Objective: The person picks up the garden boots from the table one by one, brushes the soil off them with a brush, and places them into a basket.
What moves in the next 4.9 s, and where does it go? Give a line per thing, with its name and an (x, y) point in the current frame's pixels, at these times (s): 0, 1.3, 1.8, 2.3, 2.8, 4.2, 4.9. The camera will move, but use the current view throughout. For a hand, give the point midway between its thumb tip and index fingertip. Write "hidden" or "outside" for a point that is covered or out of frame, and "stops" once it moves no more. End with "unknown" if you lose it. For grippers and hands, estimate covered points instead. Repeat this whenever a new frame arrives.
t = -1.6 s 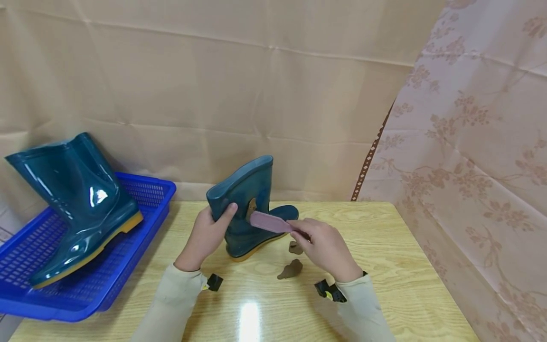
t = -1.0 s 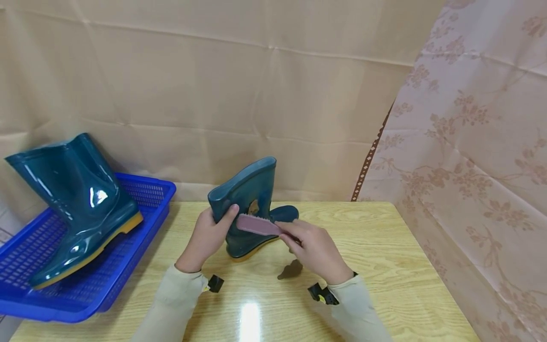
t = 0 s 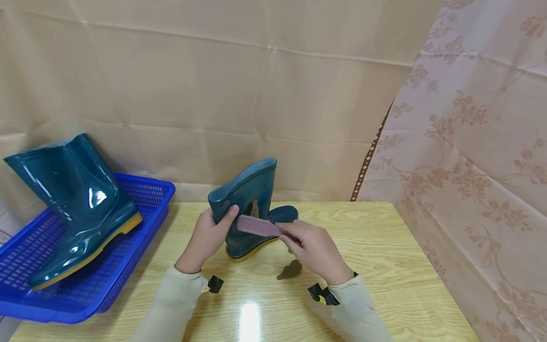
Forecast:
teal rubber boot: (249, 212) (246, 211) (247, 211) (246, 211) (247, 212) (229, 209) (247, 213)
pink brush: (268, 229) (285, 227) (277, 219) (280, 224) (269, 221) (281, 216) (281, 218)
brown soil clump: (255, 209) (278, 255) (282, 262) stops
left hand: (238, 205) (235, 204) (236, 206) (236, 206) (236, 208) (209, 198) (245, 218)
right hand: (279, 232) (293, 233) (288, 224) (289, 232) (280, 227) (291, 224) (288, 224)

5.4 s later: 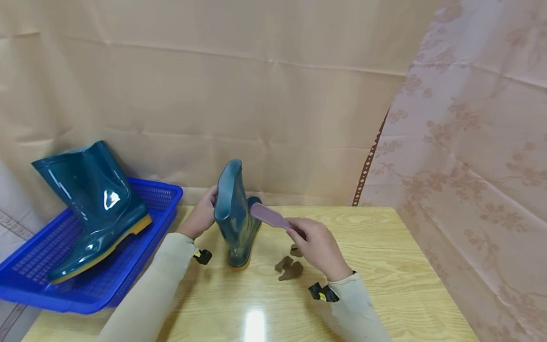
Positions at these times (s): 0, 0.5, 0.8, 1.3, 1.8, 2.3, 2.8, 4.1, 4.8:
teal rubber boot: (237, 216) (238, 218) (231, 207) (212, 193) (228, 199) (250, 213) (252, 217) (250, 214) (254, 218)
pink brush: (277, 219) (277, 220) (287, 208) (286, 210) (276, 215) (271, 216) (271, 216) (277, 216) (269, 217)
left hand: (235, 195) (240, 195) (218, 191) (200, 191) (211, 194) (235, 207) (239, 204) (240, 204) (243, 207)
right hand: (286, 226) (287, 226) (296, 218) (294, 218) (286, 222) (281, 223) (281, 224) (287, 220) (280, 223)

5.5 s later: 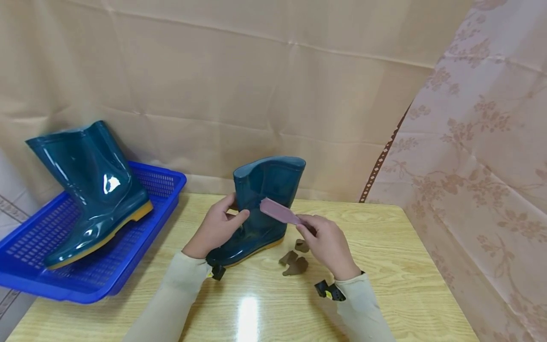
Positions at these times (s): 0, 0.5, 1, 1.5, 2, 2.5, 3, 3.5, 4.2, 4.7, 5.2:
pink brush: (286, 215) (280, 214) (290, 208) (276, 217) (287, 213) (289, 219) (275, 215) (309, 230) (351, 261) (345, 263) (347, 269)
right hand: (296, 223) (292, 221) (302, 216) (290, 223) (298, 219) (298, 225) (286, 221) (319, 242) (358, 279) (350, 286) (358, 278)

